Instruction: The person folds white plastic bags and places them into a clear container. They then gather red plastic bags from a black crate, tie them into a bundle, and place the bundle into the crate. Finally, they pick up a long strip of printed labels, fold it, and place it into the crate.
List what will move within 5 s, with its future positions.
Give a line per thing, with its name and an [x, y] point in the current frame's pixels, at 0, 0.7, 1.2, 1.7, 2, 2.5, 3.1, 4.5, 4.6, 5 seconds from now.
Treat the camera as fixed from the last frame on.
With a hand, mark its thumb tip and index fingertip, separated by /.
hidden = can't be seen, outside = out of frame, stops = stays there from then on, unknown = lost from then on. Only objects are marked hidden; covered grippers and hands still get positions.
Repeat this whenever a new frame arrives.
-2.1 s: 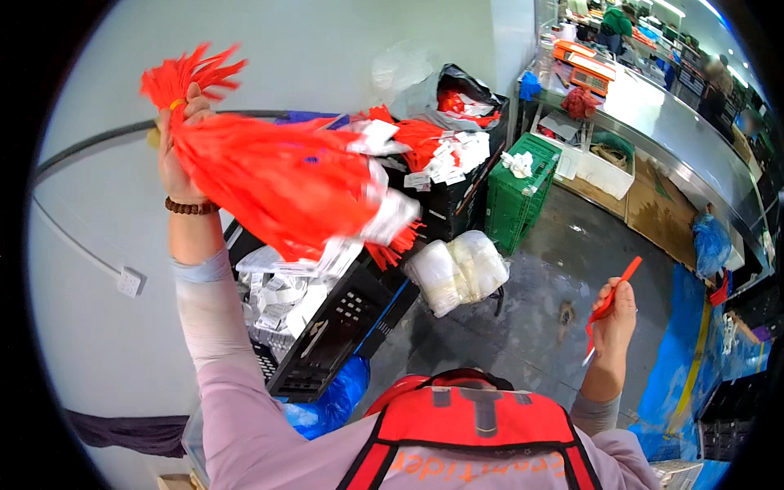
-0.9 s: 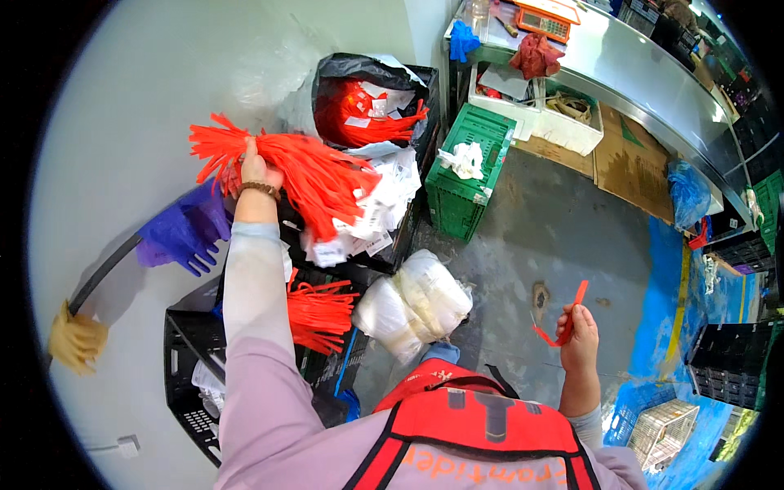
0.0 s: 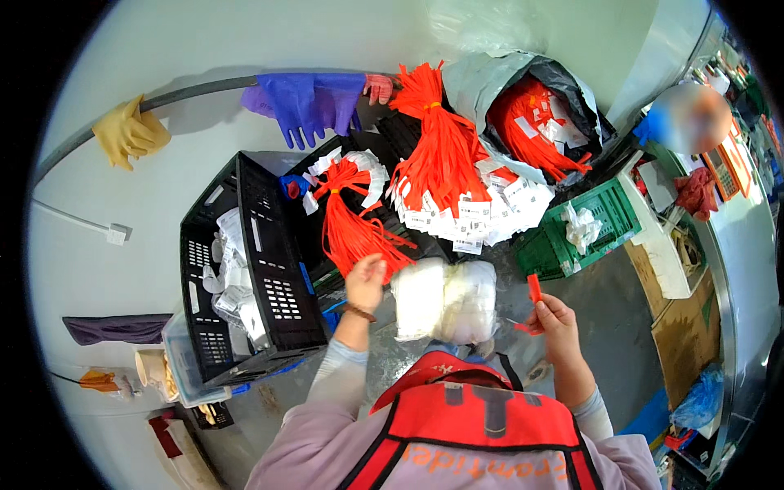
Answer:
large bundle of red mesh bags with white tags: [441, 159] [441, 159] [449, 165] [444, 177] [440, 182] [442, 183] [451, 182] [455, 174] stops
single red mesh bag with white tag: [535, 316] [464, 145] [466, 165] hidden hidden hidden hidden [464, 173] [461, 169] [437, 141]
left hand: [384, 263]/[382, 257] [466, 188]/[446, 164] [428, 134]/[422, 133] [432, 131]/[428, 129] [431, 135]/[429, 126] [430, 126]/[433, 126] [432, 134]/[432, 134] [429, 122]/[426, 129] stops
right hand: [540, 303]/[531, 298] [459, 120]/[456, 122] [457, 124]/[457, 129] [446, 128]/[449, 128] [438, 128]/[444, 131] [436, 131]/[441, 134] [435, 120]/[437, 119] [430, 110]/[434, 113] [431, 104]/[434, 108] [421, 51]/[422, 52]

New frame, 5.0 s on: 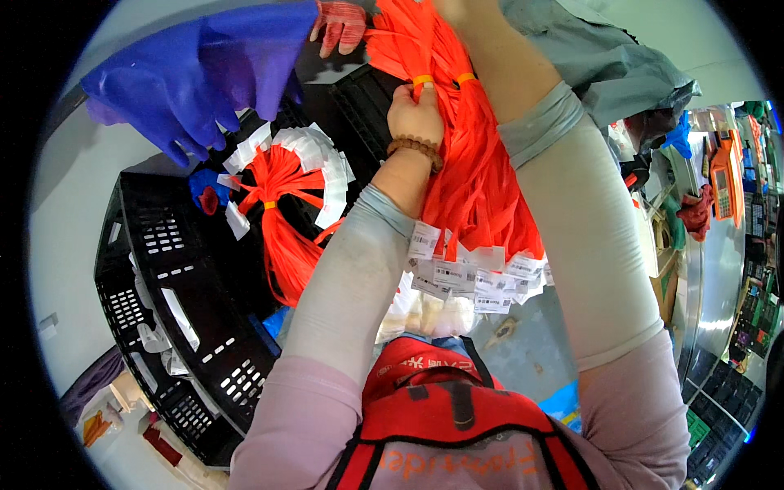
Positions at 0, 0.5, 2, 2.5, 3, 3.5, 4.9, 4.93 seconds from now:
large bundle of red mesh bags with white tags: [456, 165] [442, 152] [454, 181] stops
small bundle of red mesh bags with white tags: [274, 220] [274, 220] [289, 300] [416, 387] [411, 439] [412, 449] [408, 489] [409, 489]
left hand: [428, 82]/[418, 91] [430, 86]/[416, 84] [325, 314]/[308, 297] [436, 455]/[413, 439] [415, 446]/[399, 427] [410, 458]/[407, 453] outside outside
right hand: outside [458, 220]/[462, 207] [466, 366]/[463, 350] [411, 393]/[408, 383] [416, 452]/[415, 443] [423, 450]/[419, 444] [418, 466]/[420, 468] [419, 464]/[422, 465]

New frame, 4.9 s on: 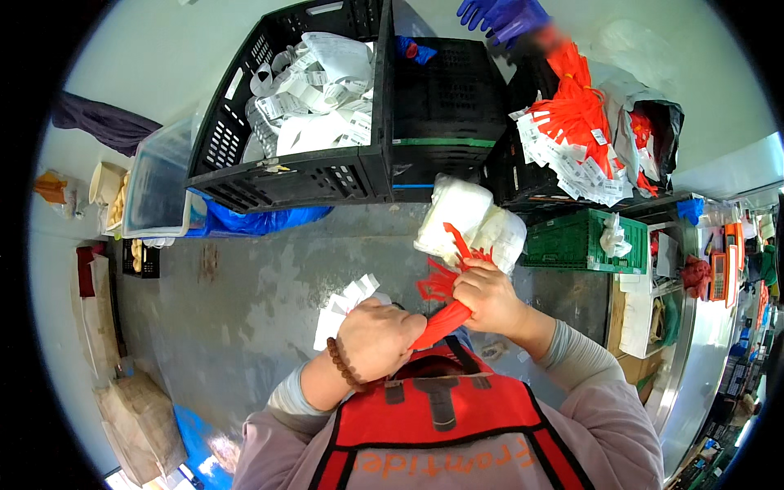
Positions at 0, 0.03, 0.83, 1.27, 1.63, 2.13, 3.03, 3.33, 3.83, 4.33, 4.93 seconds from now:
small bundle of red mesh bags with white tags: [435, 326] [435, 327] [393, 315] [375, 279] [325, 286] [223, 261] [234, 44] [280, 33] [300, 44] [292, 47] [252, 14]
left hand: [409, 338]/[408, 333] [407, 339]/[406, 334] [345, 342]/[343, 333] [388, 296]/[374, 254] [294, 291]/[303, 232] [258, 289]/[227, 258] [189, 227]/[167, 216] [192, 194]/[180, 184] [211, 175]/[210, 166] [218, 183]/[219, 176] [210, 186]/[209, 180]
right hand: [458, 304]/[467, 298] [460, 302]/[469, 296] [473, 267]/[482, 260] [378, 251]/[383, 248] [331, 218]/[332, 212] [170, 229]/[164, 220] outside [355, 13]/[358, 7] [376, 44]/[381, 40] [347, 51]/[350, 40] outside

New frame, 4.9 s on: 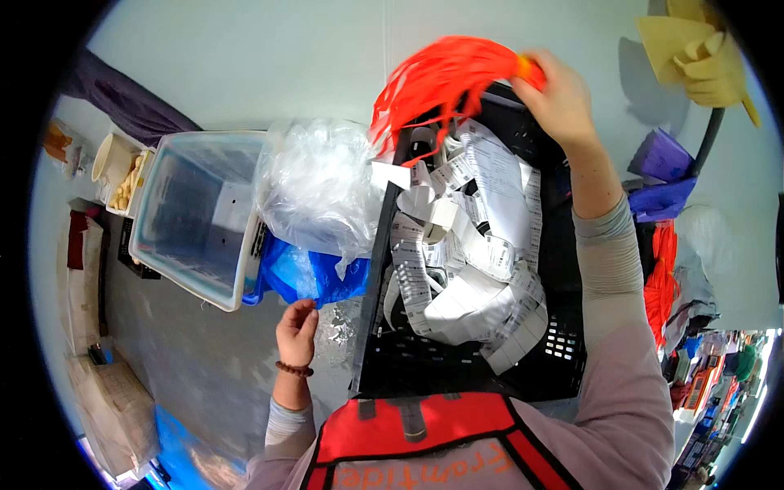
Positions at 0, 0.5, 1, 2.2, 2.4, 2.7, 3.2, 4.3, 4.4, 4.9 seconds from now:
small bundle of red mesh bags with white tags: [441, 76] [234, 149] [438, 141] [418, 139] stops
long strip of printed labels: hidden hidden hidden hidden hidden hidden hidden [465, 215] [464, 214] [448, 288]
white printed paper sheet: [500, 181] [500, 181] [500, 181] [500, 181] [500, 181] [500, 181] [508, 194] [514, 174] stops
left hand: [316, 311]/[311, 299] [273, 197]/[203, 165] [421, 208]/[424, 152] [263, 248]/[270, 249] [288, 268]/[293, 268] [296, 277]/[299, 276] [312, 277]/[312, 275] [406, 319]/[404, 309] [407, 318]/[405, 309] [413, 332]/[415, 302]
right hand: [514, 81]/[521, 67] [319, 80]/[312, 63] [489, 157]/[487, 134] [466, 228]/[470, 204] [439, 241]/[447, 221] [428, 335]/[429, 316] [499, 224]/[507, 202] [487, 226]/[486, 216] [473, 225]/[477, 219] [465, 333]/[464, 323]

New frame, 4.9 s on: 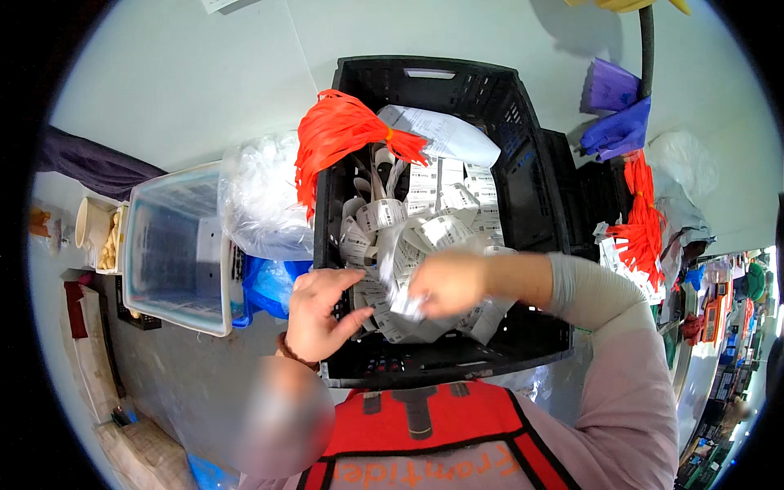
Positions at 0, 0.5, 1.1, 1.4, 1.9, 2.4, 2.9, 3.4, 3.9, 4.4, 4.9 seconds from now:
long strip of printed labels: [404, 263] [386, 289] [331, 308] [269, 325] [299, 322] [441, 273] [239, 248] [256, 332] [259, 297] [294, 227] [402, 180]
left hand: [368, 311]/[362, 280] [354, 311]/[338, 258] [258, 256]/[238, 198] [140, 295]/[124, 273] [167, 337]/[150, 323] [420, 327]/[405, 287] unknown
right hand: [430, 304]/[429, 294] [415, 391]/[405, 381] [439, 379]/[430, 374] [435, 361]/[439, 348] [439, 330]/[437, 316] [450, 251]/[429, 239] [431, 303]/[397, 264] [435, 285]/[418, 261] [432, 226]/[434, 218] [523, 87]/[502, 88] [444, 148]/[399, 137]

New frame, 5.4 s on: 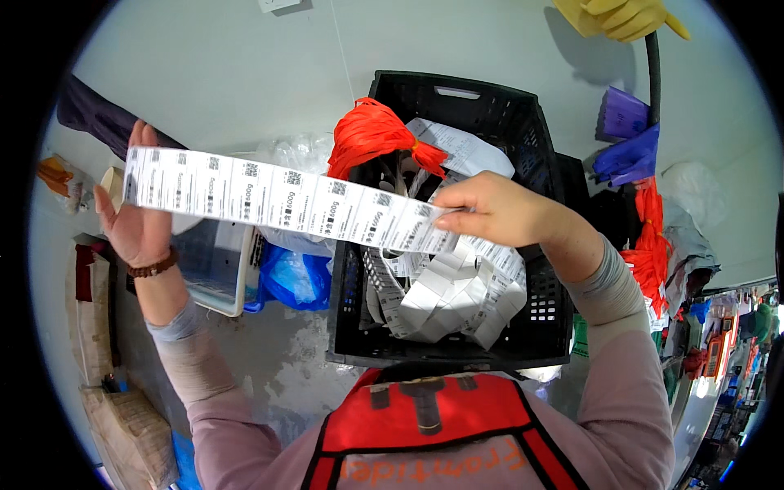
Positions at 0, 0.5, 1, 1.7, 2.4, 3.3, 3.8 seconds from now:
small bundle of red mesh bags with white tags: [372, 134] [372, 134] [372, 134] [372, 134] [372, 134] [372, 134] [358, 142]
long strip of printed labels: [292, 200] [305, 225] [276, 250] [308, 289] [300, 289] [324, 293] [286, 454]
left hand: [95, 198]/[134, 139] [103, 251]/[107, 235] [199, 230]/[204, 200] [210, 236]/[220, 217] [184, 242]/[193, 229] [293, 300]/[295, 288] [157, 485]/outside
right hand: [438, 226]/[436, 222] [499, 212]/[499, 208] [376, 260]/[359, 216] [444, 333]/[459, 321] [472, 335]/[482, 327] [352, 200]/[348, 180] [387, 151]/[386, 131]

